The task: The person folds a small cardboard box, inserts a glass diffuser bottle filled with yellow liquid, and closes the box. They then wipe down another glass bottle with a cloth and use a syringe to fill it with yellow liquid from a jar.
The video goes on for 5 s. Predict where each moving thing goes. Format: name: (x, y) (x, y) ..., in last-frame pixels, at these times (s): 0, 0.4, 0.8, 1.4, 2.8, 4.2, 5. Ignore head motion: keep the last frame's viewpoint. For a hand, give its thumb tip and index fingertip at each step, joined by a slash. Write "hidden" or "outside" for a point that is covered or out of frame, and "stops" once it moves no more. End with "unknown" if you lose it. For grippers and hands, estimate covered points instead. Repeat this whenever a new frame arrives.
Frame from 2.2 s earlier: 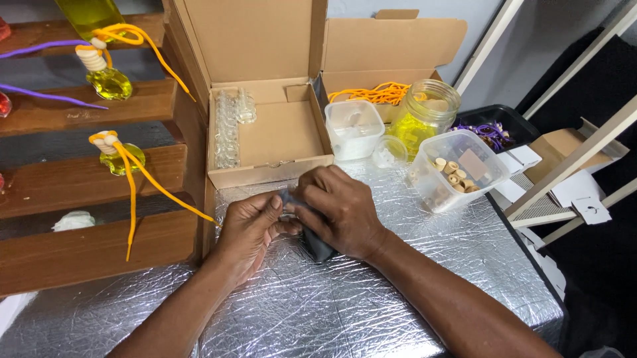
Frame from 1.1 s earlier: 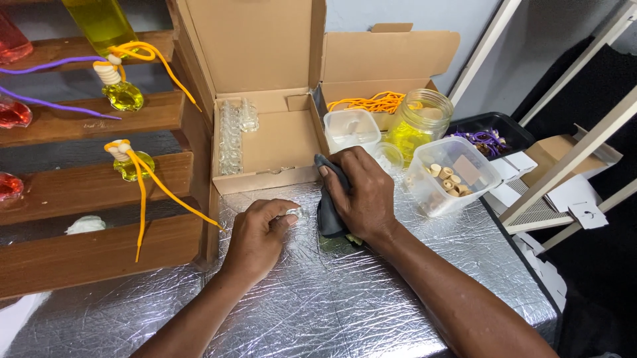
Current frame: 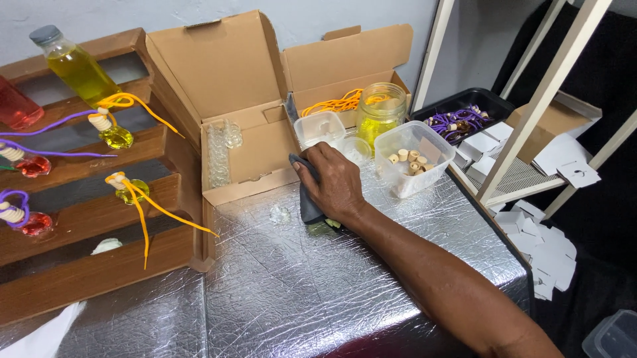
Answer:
dark grey cloth: (310, 199) (295, 217) (193, 284) (138, 321) hidden hidden hidden
plastic syringe: hidden hidden hidden hidden (323, 107) (381, 105) hidden
right hand: (297, 161)/(302, 160) (272, 192)/(276, 187) (213, 272)/(201, 285) (205, 221)/(188, 212) (321, 104)/(325, 113) (382, 99)/(375, 96) (379, 119)/(385, 116)

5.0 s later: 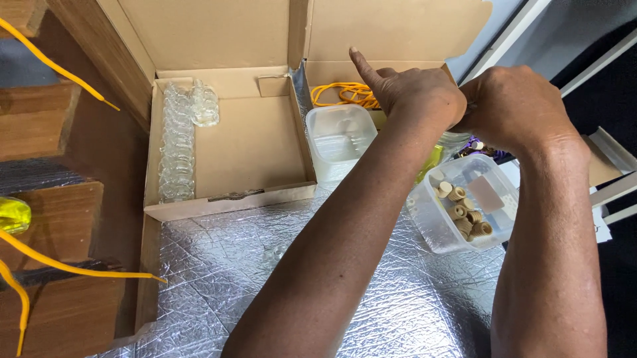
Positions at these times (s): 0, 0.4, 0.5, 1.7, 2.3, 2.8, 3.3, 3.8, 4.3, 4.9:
small glass diffuser bottle: (274, 256) (274, 256) (274, 256) (274, 256) (274, 256) (274, 256) (274, 256) (274, 256) (293, 247) (321, 280)
plastic syringe: hidden hidden hidden hidden (468, 107) (490, 109) (532, 80) (398, 95) (325, 200) (356, 213)
left hand: (434, 101)/(428, 99) (434, 103)/(423, 115) (434, 103)/(423, 122) (437, 106)/(426, 113) (435, 112)/(429, 117) (452, 108)/(436, 123) (474, 119)/(469, 113) (367, 147)/(355, 138) (299, 259)/(289, 238) (327, 296)/(322, 269)
right hand: (452, 126)/(456, 122) (449, 124)/(449, 113) (453, 126)/(447, 115) (466, 113)/(461, 107) (489, 104)/(482, 96) (562, 76)/(543, 66) (622, 25)/(609, 27) (385, 119)/outside (325, 206)/(355, 138) (353, 219)/(406, 135)

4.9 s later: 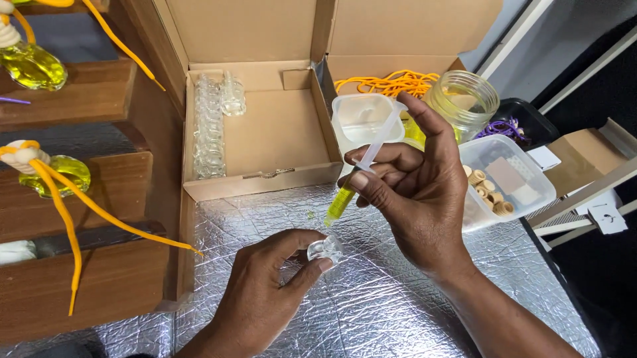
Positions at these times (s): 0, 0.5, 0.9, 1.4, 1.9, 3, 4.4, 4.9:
plastic syringe: (356, 174) (349, 178) (348, 178) (344, 180) stops
right hand: (354, 178)/(401, 100) (339, 186)/(380, 108) (336, 190)/(375, 109) (332, 196)/(367, 113) (331, 195)/(364, 113) (330, 195)/(359, 116) stops

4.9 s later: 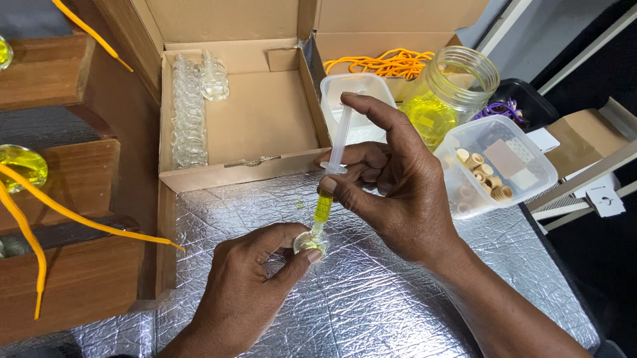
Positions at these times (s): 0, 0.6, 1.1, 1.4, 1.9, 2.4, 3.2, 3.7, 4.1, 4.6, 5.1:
right hand: (319, 186)/(347, 101) (319, 187)/(345, 103) (321, 187)/(346, 103) (321, 187)/(344, 107) (321, 189)/(345, 106) (322, 188)/(342, 111) stops

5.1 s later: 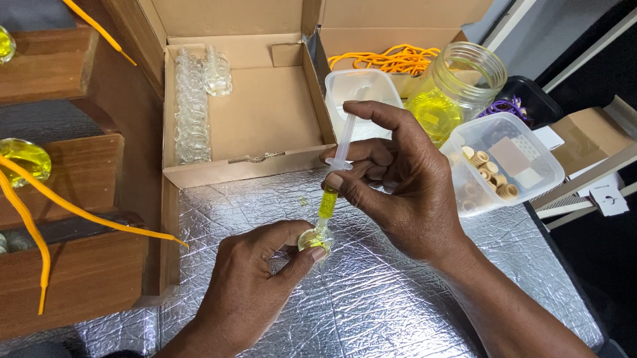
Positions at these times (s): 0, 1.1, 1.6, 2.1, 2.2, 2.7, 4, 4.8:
right hand: (327, 182)/(348, 111) (326, 183)/(347, 113) (327, 183)/(347, 116) (327, 184)/(346, 119) (327, 184)/(346, 118) (328, 185)/(345, 122) (327, 185)/(342, 126) (330, 183)/(341, 131)

